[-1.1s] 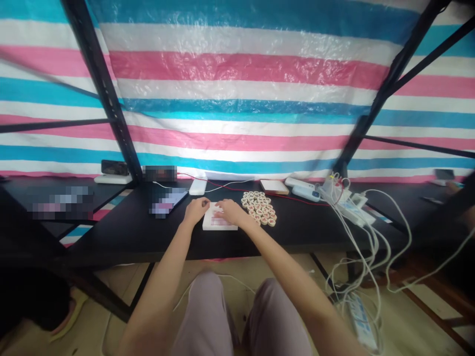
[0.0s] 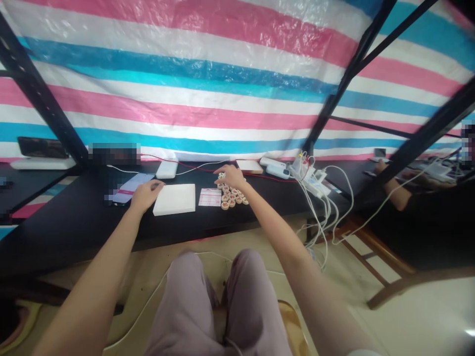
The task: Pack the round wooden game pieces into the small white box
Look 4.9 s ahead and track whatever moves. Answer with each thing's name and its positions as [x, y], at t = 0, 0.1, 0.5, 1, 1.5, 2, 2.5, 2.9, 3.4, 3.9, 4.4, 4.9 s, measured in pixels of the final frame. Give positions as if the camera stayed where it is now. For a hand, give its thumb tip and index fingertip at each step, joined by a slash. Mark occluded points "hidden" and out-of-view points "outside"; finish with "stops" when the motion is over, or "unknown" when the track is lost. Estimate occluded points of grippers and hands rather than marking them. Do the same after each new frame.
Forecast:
folded white paper sheet with red print: [210, 198] [210, 198] [210, 198] [210, 198] [210, 198] [207, 199] [187, 163] [181, 200] [179, 203] stops
right hand: [217, 183]/[215, 176] [230, 178]/[228, 174] [257, 182]/[253, 177] [242, 182]/[234, 178] [208, 199]/[207, 192] [205, 200]/[201, 191] [184, 152]/[187, 153] [174, 195]/[175, 192] [171, 201]/[174, 197] [173, 206]/[172, 192] [175, 206]/[182, 200] [177, 206]/[173, 194]

